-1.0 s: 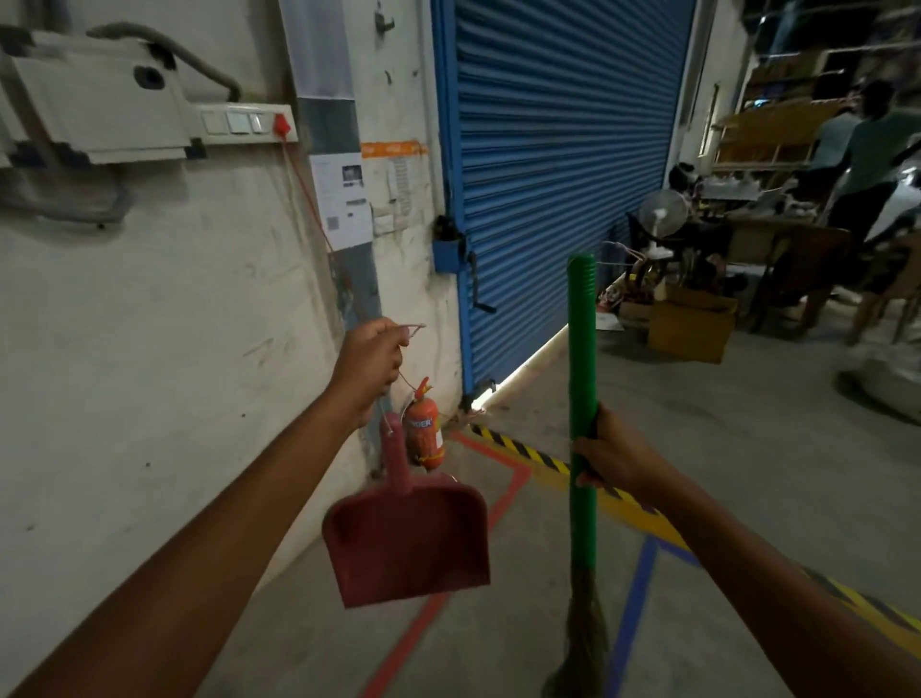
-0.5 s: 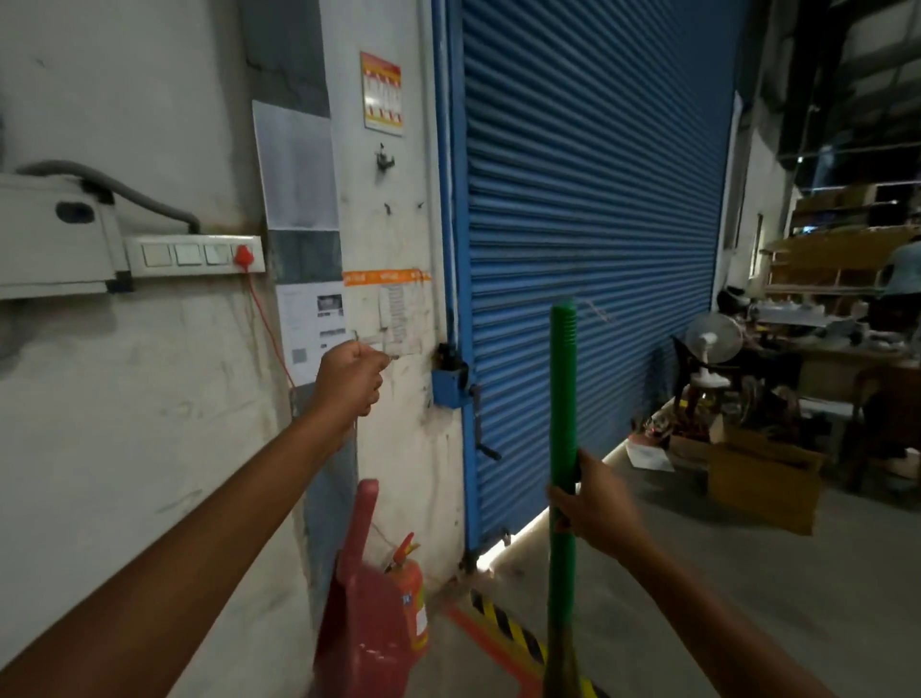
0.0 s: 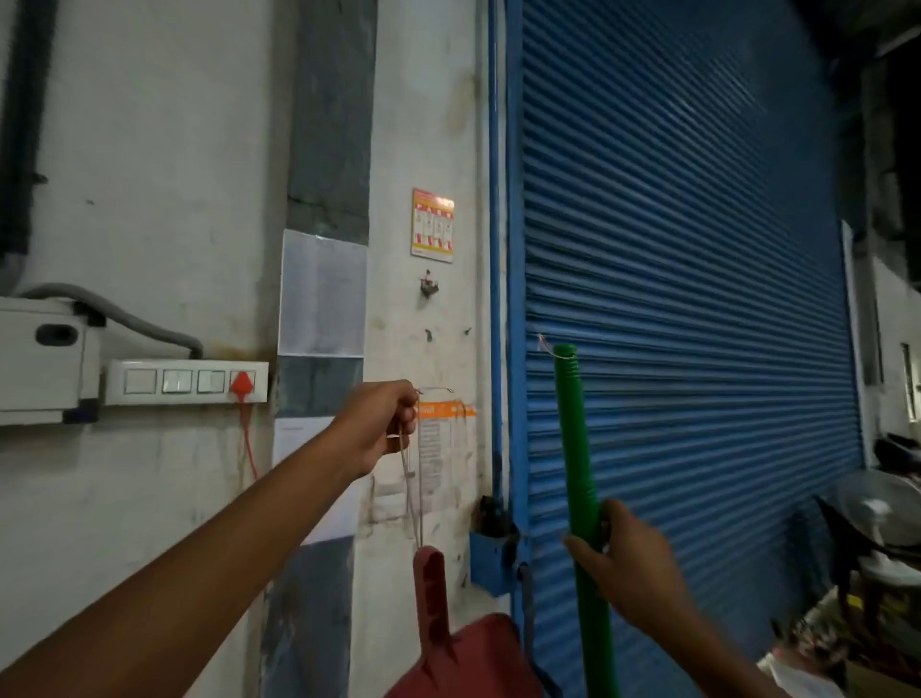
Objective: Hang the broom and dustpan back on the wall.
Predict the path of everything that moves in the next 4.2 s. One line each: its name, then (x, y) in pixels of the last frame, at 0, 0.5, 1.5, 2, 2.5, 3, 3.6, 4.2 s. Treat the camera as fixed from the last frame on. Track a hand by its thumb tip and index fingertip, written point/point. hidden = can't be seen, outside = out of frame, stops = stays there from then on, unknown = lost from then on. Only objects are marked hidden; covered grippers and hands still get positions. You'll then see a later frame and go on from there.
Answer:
red plastic dustpan: (458, 665) (439, 481) (423, 383) (410, 381) (428, 361) (436, 363) (429, 376) (450, 394)
green-handled broom: (587, 554) (559, 413) (471, 361) (455, 366) (446, 329) stops
left hand: (414, 403)/(416, 401) (455, 338)/(458, 337) (431, 294)/(433, 296) (421, 288)/(423, 290) (442, 282)/(441, 277) (422, 280)/(424, 281) (414, 305)/(420, 307) (426, 315)/(419, 311)
right hand: (563, 537)/(588, 533) (532, 391)/(540, 390) (452, 320)/(451, 327) (439, 350)/(442, 355) (439, 291)/(435, 295) (440, 287)/(439, 291) (442, 308)/(441, 315) (463, 317)/(463, 316)

